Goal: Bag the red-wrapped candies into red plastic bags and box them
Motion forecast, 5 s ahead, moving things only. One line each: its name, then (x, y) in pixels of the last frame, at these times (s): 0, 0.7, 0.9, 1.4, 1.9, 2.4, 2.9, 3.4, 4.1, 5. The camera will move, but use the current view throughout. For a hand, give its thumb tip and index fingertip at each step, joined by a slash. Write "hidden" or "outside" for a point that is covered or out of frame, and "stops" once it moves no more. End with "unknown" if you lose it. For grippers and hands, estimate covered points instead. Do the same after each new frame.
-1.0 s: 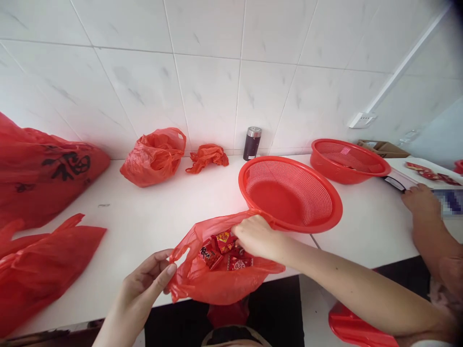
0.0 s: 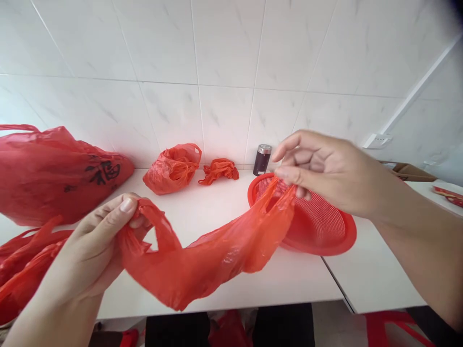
red plastic bag: (210, 260) (186, 263) (180, 254) (188, 241) (190, 244) (184, 245) (190, 240) (193, 232) (189, 231) (104, 242)
left hand: (139, 201)/(143, 212) (213, 207)/(208, 213) (197, 188)/(195, 209) (192, 217)/(200, 220) (181, 226)/(190, 216) (172, 238)/(178, 248) (178, 233)/(183, 236) (180, 228)/(182, 233) (159, 234)/(158, 237) (102, 224)/(98, 220)
right hand: (272, 177)/(268, 172) (184, 189)/(183, 184) (199, 198)/(204, 194) (205, 194)/(195, 195) (207, 198)/(215, 209) (201, 218)/(203, 222) (211, 212)/(214, 216) (215, 212)/(217, 214) (217, 206)/(220, 211) (221, 208)/(223, 203)

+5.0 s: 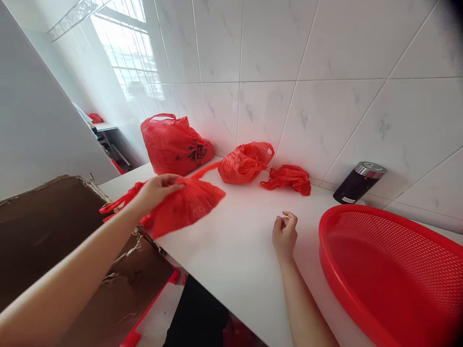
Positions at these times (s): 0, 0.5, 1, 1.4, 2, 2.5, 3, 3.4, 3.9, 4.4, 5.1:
red plastic bag: (187, 205) (182, 226) (180, 223) (180, 216) (200, 208) stops
red plastic bag: hidden hidden hidden hidden hidden hidden hidden hidden hidden (360, 218) (277, 243)
bunch of crumpled red plastic bags: (288, 178) (288, 178) (288, 178) (288, 178) (288, 178) (288, 178) (281, 182) (289, 220) (295, 218) (273, 189) (277, 180)
red plastic colander basket: (394, 280) (394, 280) (394, 280) (394, 280) (394, 280) (394, 280) outside hidden hidden hidden hidden
left hand: (188, 190)/(187, 185) (171, 199)/(171, 199) (178, 208)/(176, 206) (183, 206)/(181, 199) (263, 276)/(266, 272) (286, 194)/(292, 182) (283, 195)/(280, 192) (287, 239)/(284, 245) (292, 242)/(303, 216) (274, 202)/(283, 193) (252, 206)/(250, 211)
right hand: (279, 219)/(283, 215) (278, 219)/(281, 215) (277, 219)/(278, 217) (277, 218)/(277, 215) outside (343, 323)/(348, 280) (369, 280)/(376, 259) (305, 249)/(312, 230) (337, 233)/(345, 223) (380, 236)/(372, 231) (346, 256)/(348, 255)

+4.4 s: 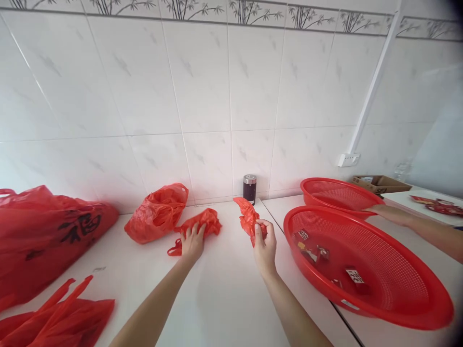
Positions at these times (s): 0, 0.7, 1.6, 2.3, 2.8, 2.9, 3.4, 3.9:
red plastic bag: (250, 220) (211, 280) (215, 280) (218, 289) (243, 330) (239, 324) (249, 305) (240, 295)
bunch of crumpled red plastic bags: (200, 225) (200, 215) stops
handful of red and yellow wrapped candies: (313, 253) (313, 253) (313, 253) (313, 253) (304, 246) (302, 245) (297, 215) (260, 281)
left hand: (202, 238)/(207, 225) (175, 260)/(175, 267) (167, 287)/(163, 281) (169, 291)/(188, 280) (194, 342)/(206, 296) (200, 333)/(210, 290) (221, 332)/(223, 283) (214, 320)/(209, 274)
right hand: (260, 226)/(258, 224) (256, 251)/(258, 248) (251, 278)/(234, 244) (278, 287)/(270, 298) (310, 263)/(296, 234) (307, 264)/(295, 238) (292, 227)/(288, 216) (262, 304)/(253, 264)

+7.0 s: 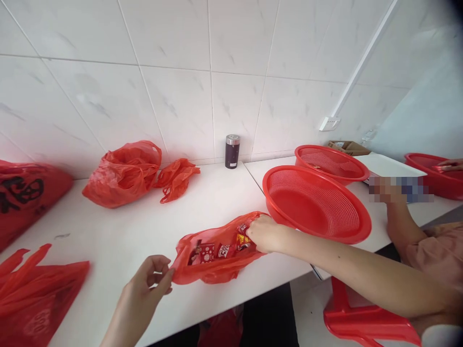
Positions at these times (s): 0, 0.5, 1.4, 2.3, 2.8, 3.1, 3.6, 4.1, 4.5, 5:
red plastic bag: (219, 251) (229, 255) (209, 243) (203, 232) (201, 269) (211, 264) (181, 233) (163, 270) (162, 262) (170, 247)
handful of red and yellow wrapped candies: (243, 237) (251, 248) (219, 231) hidden hidden hidden hidden hidden hidden hidden
handful of red-wrapped candies: (208, 253) (218, 249) (196, 254) (187, 230) hidden hidden hidden hidden hidden hidden
left hand: (175, 269)/(171, 270) (197, 253)/(190, 263) (167, 246)/(172, 253) (134, 208)/(139, 208) (169, 253)/(173, 252) (189, 258)/(193, 256) (85, 195)/(95, 196) unknown
right hand: (260, 245)/(257, 245) (242, 251)/(243, 247) (246, 195)/(244, 197) (256, 186)/(251, 182) (220, 242)/(212, 240) (227, 245)/(218, 245) (246, 167)/(252, 175) (151, 190)/(164, 187) (182, 205)/(180, 207) (169, 242)/(171, 200)

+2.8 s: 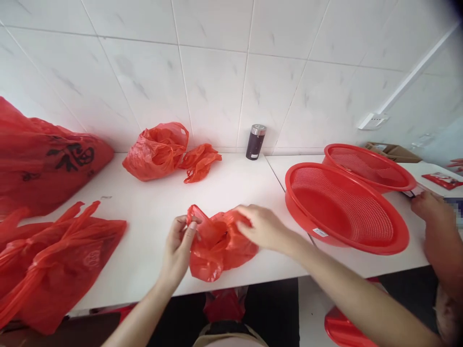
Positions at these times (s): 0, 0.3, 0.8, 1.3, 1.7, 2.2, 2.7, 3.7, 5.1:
red plastic bag: (221, 244) (226, 242) (214, 205) (203, 231) (196, 227) (201, 217) (210, 229) (217, 222) (217, 211)
left hand: (195, 224)/(197, 224) (208, 233)/(211, 232) (140, 157)/(146, 160) unknown
right hand: (240, 223)/(232, 221) (243, 230)/(234, 227) (283, 152)/(286, 162) (198, 159)/(207, 158) (218, 180)/(215, 182) (201, 212)/(205, 175) (214, 197)/(213, 196) (233, 185)/(230, 188) (252, 188)/(249, 188)

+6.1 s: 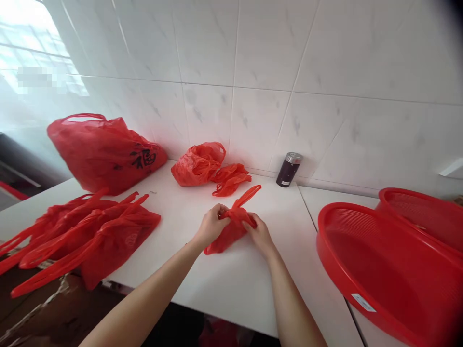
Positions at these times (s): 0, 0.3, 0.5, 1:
red plastic bag: (230, 228) (211, 243) (177, 241) (122, 262)
left hand: (231, 219)/(232, 215) (214, 223)/(212, 222) (170, 220)/(171, 215) (116, 241)/(123, 234)
right hand: (248, 218)/(246, 215) (250, 218)/(251, 220) (248, 220)/(249, 221) (245, 223)/(247, 225)

